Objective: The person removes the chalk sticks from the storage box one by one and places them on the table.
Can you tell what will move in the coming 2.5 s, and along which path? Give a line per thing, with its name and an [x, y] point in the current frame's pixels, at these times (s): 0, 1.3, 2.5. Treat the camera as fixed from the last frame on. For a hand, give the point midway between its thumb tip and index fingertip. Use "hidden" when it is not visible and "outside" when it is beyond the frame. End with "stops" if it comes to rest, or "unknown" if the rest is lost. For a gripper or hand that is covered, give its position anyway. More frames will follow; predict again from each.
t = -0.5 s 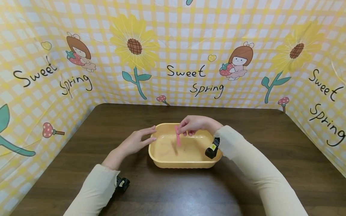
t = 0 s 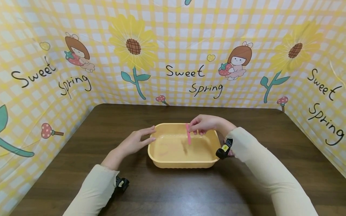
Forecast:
pink chalk stick: [189, 134] [222, 134] [248, 143]
right hand: [183, 132] [214, 132] [241, 140]

